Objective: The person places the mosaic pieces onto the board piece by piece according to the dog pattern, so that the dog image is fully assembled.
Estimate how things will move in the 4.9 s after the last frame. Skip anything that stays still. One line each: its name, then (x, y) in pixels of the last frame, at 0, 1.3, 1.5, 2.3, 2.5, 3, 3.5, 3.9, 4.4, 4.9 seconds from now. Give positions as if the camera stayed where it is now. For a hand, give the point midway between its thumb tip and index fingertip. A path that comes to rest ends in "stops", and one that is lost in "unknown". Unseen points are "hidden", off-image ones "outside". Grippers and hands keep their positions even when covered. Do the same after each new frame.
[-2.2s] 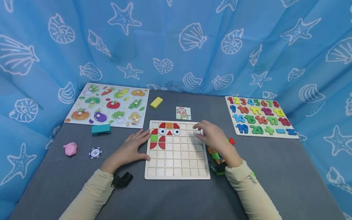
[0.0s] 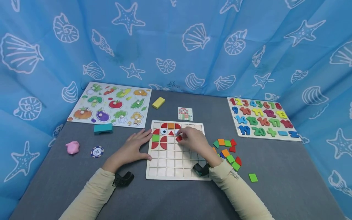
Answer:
red quarter-circle tile: (233, 142) (233, 142) (233, 142) (233, 142) (233, 142) (232, 141) (229, 143) (227, 141) (181, 145) (178, 147)
right hand: (181, 140) (181, 137) (179, 139) (201, 137) (228, 137) (233, 143) (230, 143) (226, 142) (181, 148) (182, 148)

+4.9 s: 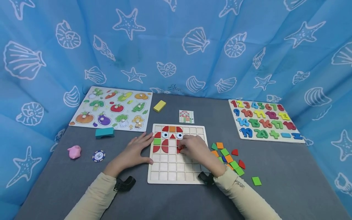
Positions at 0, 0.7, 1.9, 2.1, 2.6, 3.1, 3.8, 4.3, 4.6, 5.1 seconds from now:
orange square tile: (220, 145) (220, 145) (174, 149) stops
light green square tile: (225, 152) (225, 152) (225, 152) (225, 152) (225, 152) (226, 151) (187, 153) (172, 157) stops
right hand: (183, 151) (225, 145) (176, 150) (174, 150) (191, 147) (228, 152) (189, 154) (174, 159) (188, 155) (226, 160)

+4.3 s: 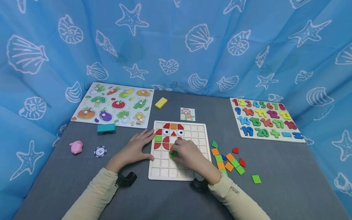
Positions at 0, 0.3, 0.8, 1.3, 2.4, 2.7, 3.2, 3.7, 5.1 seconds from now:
light green square tile: (219, 158) (219, 158) (219, 158) (219, 159) (173, 161) stops
light green square tile: (235, 163) (235, 163) (235, 163) (235, 163) (235, 163) (235, 163) (235, 162) (234, 163) (173, 172)
right hand: (175, 156) (189, 153) (227, 158) (220, 159) (173, 164) (190, 158) (236, 163) (235, 164) (202, 155)

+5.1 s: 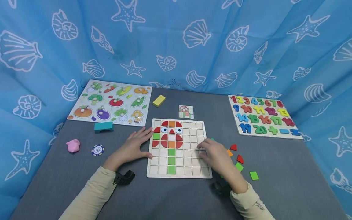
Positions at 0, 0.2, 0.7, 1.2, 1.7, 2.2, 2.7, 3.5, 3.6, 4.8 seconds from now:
orange square tile: hidden (211, 148) (190, 150) (180, 152) stops
orange square tile: (229, 153) (229, 153) (229, 153) (229, 153) (228, 153) (224, 150) (212, 147) (180, 161) stops
orange square tile: (227, 164) (227, 164) (227, 164) (227, 164) (227, 164) (227, 164) hidden hidden hidden (189, 153)
right hand: (201, 153) (213, 150) (193, 152) (184, 154) (231, 154) (228, 153) (213, 150) (197, 158) (211, 158) (192, 155)

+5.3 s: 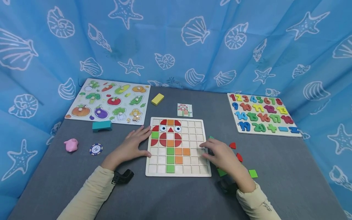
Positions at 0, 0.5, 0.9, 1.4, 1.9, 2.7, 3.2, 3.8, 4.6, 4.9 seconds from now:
orange square tile: hidden (217, 162) (207, 156) (187, 160) stops
dark green quarter-circle tile: (211, 137) (211, 137) (211, 137) (211, 137) (211, 137) (211, 139) (194, 152) stops
light green square tile: (221, 172) (221, 172) hidden hidden hidden hidden hidden hidden (219, 169) (197, 162)
right hand: (203, 153) (218, 164) (207, 158) (188, 162) (188, 161) (210, 141) (195, 154) (195, 154) (218, 169) (198, 165)

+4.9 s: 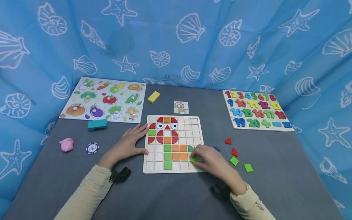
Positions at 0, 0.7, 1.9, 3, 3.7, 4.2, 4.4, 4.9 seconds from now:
light green square tile: (234, 161) hidden (197, 163) (193, 165) stops
red quarter-circle tile: (228, 141) (228, 141) (228, 141) hidden (222, 137) (188, 125) (184, 124) (181, 126)
right hand: (195, 161) (219, 155) (199, 165) (222, 146) (222, 138) (188, 128) (184, 126) (184, 127)

